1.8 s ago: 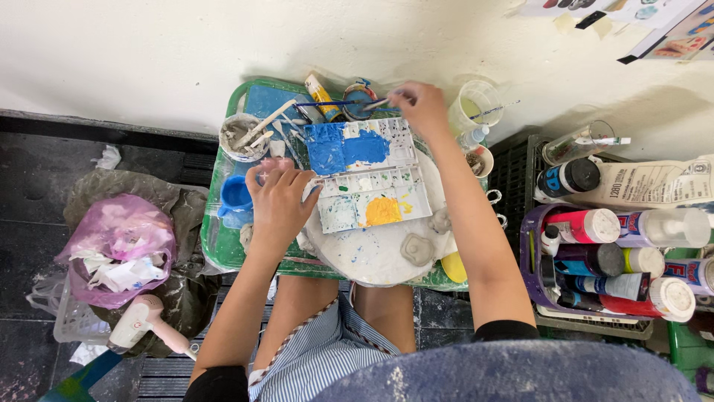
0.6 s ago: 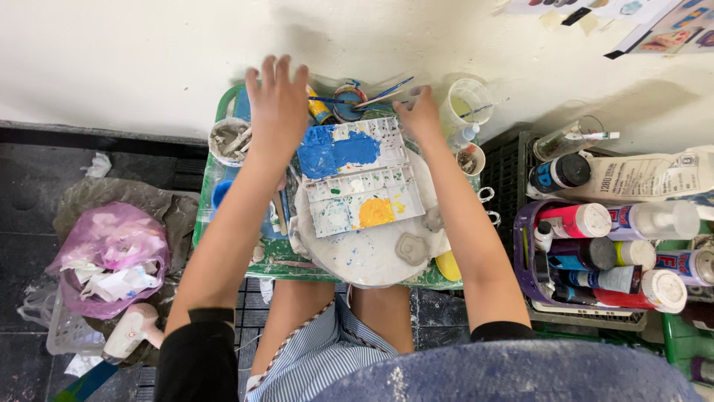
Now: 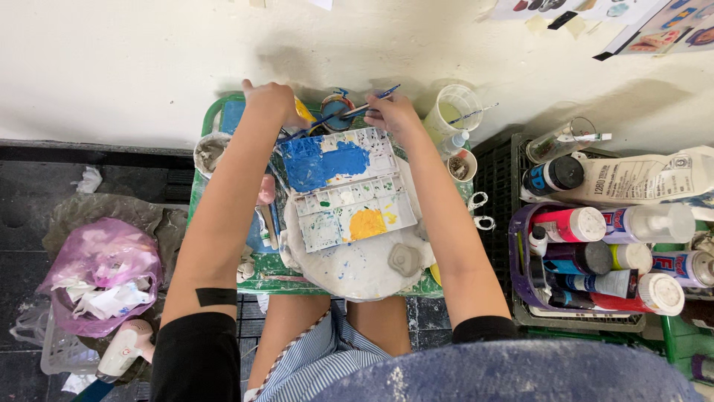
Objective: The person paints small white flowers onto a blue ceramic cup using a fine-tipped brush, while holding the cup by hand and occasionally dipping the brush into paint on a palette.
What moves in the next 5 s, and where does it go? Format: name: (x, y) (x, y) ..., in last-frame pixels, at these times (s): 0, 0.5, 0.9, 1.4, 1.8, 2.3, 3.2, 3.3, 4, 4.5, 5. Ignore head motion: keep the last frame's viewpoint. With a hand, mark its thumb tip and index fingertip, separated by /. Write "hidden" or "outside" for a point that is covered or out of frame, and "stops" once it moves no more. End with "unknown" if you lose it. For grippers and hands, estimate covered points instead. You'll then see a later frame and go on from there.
fine-tipped blue paintbrush: (366, 107) (365, 97) (366, 95) (366, 92) (370, 88) (371, 90) (378, 87) (381, 85) (376, 96) (379, 91) (365, 93)
dark blue paintbrush: (309, 126) (347, 87) (379, 55) (375, 76) (370, 77) (338, 56) (324, 56) (326, 58) (339, 68) (342, 71) (332, 76)
long blue paintbrush: (377, 98) (371, 88) (374, 82) (378, 76) (379, 72) (381, 84) (373, 79) (373, 79) (371, 77) (380, 80) (385, 80)
left hand: (303, 128)/(285, 109) (324, 74)/(324, 80) (372, 69)/(373, 52) (350, 88)/(348, 84) (350, 103)/(344, 97) (334, 84)/(328, 81) (323, 82)/(320, 78) (324, 84)/(321, 80) (334, 93)/(329, 90) (330, 90)/(332, 86) (322, 91)/(323, 85)
right hand: (370, 98)/(374, 98) (366, 89)/(366, 93) (371, 85)/(373, 89) (371, 85)/(371, 87) (368, 86)/(372, 89) (364, 88)/(379, 97) (392, 71)/(389, 74) (394, 68)/(392, 73) (390, 65)/(389, 73) (399, 60)/(397, 66) (358, 91)/(360, 94)

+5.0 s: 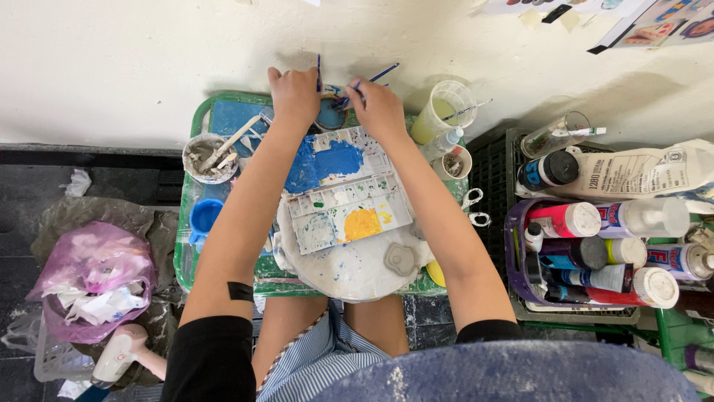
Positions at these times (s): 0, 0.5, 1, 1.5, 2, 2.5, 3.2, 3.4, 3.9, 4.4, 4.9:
dark blue paintbrush: (319, 76) (298, 64) (300, 67) (295, 65) (301, 67) (288, 66) (283, 65) (283, 60) (285, 69) (279, 58) (305, 81)
left hand: (311, 90)/(311, 84) (303, 78)/(290, 68) (302, 80)/(290, 67) (298, 77)/(283, 65) (309, 79)/(295, 72) (294, 73)/(277, 71) (288, 71)/(269, 67) (285, 63)/(267, 56) (289, 79)/(282, 74) (285, 63)/(274, 59) (313, 95)/(297, 85)
right hand: (348, 90)/(349, 93) (363, 83)/(366, 89) (382, 76)/(382, 83) (382, 77)/(383, 84) (379, 79)/(380, 84) stops

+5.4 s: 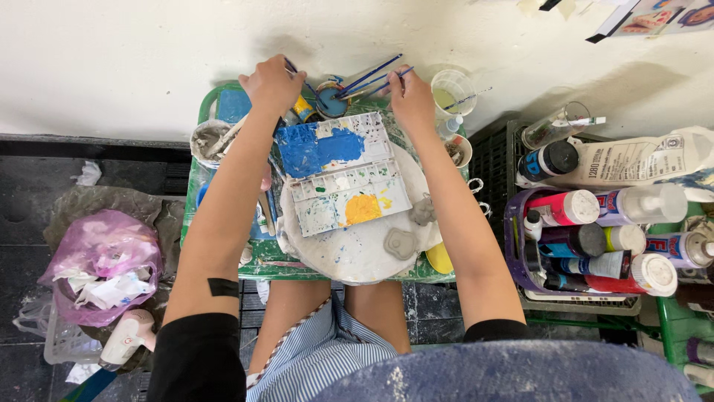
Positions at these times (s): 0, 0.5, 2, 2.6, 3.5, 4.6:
blue ceramic cup with white flowers: (202, 194) (202, 194) (202, 194) (202, 194) (208, 196) (287, 264)
fine-tipped blue paintbrush: (386, 84) (421, 146) (363, 185) (378, 198) (394, 248) (391, 207)
dark blue paintbrush: (303, 82) (294, 98) stops
left hand: (303, 75)/(288, 73) (250, 123)/(241, 98) (249, 279)/(203, 241) (245, 276)/(201, 240) (194, 224)/(182, 217) (262, 287)/(263, 276)
right hand: (392, 73)/(390, 82) (420, 140)/(419, 137) (359, 180)/(360, 180) (376, 195)/(373, 192) (385, 243)/(384, 238) (376, 200)/(373, 198)

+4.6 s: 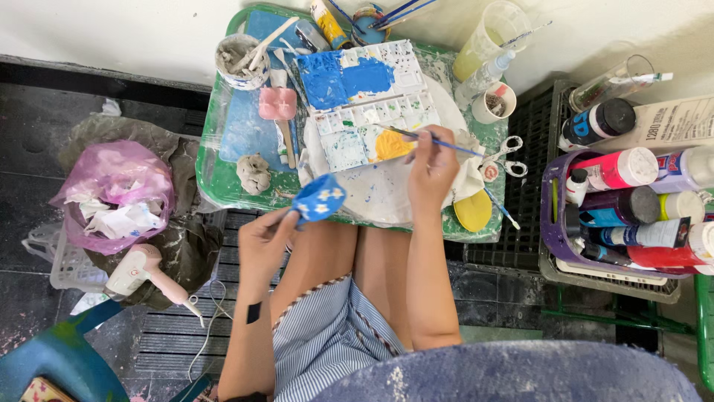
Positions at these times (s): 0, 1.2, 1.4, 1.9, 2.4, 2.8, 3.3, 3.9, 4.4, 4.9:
blue ceramic cup with white flowers: (319, 199) (344, 199) (344, 199) (345, 196) (347, 199) (346, 198) (341, 197) (335, 197) stops
fine-tipped blue paintbrush: (437, 142) (421, 144) (395, 120) (424, 145) (404, 135) (409, 144) (424, 200) (418, 204) (414, 210) (423, 205)
left hand: (293, 217)/(294, 207) (324, 217)/(317, 207) (324, 217)/(317, 208) (324, 213)/(318, 205) (324, 214)/(318, 209) (323, 212)/(317, 208) (318, 210)/(314, 203) (313, 214)/(309, 205) stops
right hand: (423, 132)/(419, 131) (402, 140)/(407, 140) (377, 120)/(385, 119) (414, 141)/(413, 135) (377, 133)/(385, 134) (383, 140)/(389, 140) (423, 194)/(410, 197) (403, 201)/(393, 203) (390, 207)/(393, 208) (415, 200)/(413, 202)

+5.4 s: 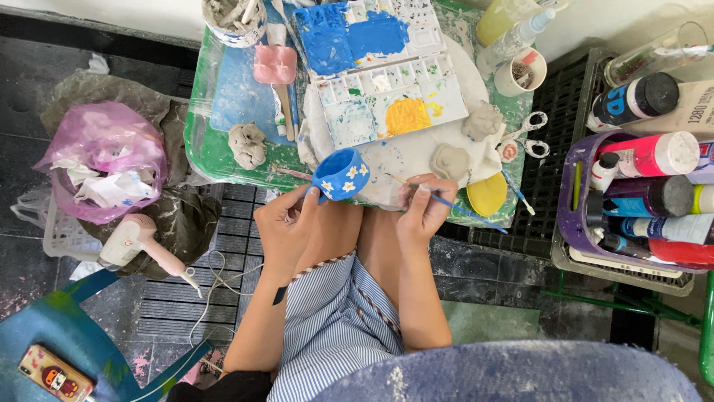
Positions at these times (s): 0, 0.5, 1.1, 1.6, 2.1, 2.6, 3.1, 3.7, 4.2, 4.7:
blue ceramic cup with white flowers: (340, 174) (332, 164) (343, 169) (350, 166) (347, 164) (347, 160) (347, 161) (349, 165) stops
fine-tipped blue paintbrush: (446, 203) (430, 210) (427, 203) (427, 210) (421, 207) (422, 201) (424, 200) (429, 206) stops
left hand: (314, 191)/(313, 181) (309, 188)/(306, 178) (321, 191)/(323, 185) (335, 189)/(334, 196) (335, 188)/(334, 190) (336, 185)/(334, 190) (337, 187)/(334, 191) (340, 193)/(336, 196) (344, 196)/(337, 202) (345, 197)/(340, 201)
right hand: (423, 185)/(428, 185) (398, 195)/(404, 193) (401, 196)/(403, 193) (404, 204)/(401, 197) (400, 202)/(394, 195) (401, 194)/(395, 189) (408, 196)/(400, 191) (412, 198)/(403, 193) (409, 201)/(401, 196) (406, 203)/(400, 197)

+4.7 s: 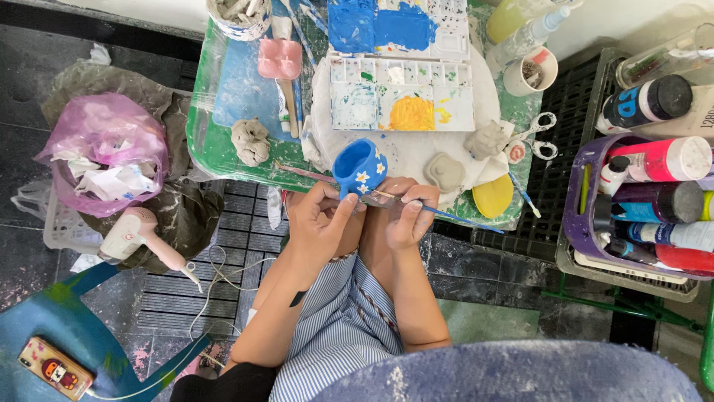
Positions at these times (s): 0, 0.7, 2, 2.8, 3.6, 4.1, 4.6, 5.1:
fine-tipped blue paintbrush: (437, 212) (438, 212) (439, 213) (441, 212) (438, 214) (436, 223) (435, 228) (436, 229)
right hand: (414, 204)/(408, 198) (416, 206)/(409, 197) (416, 206)/(410, 200) (421, 206)/(413, 199) (413, 210)/(408, 203) (405, 211)/(401, 205) stops

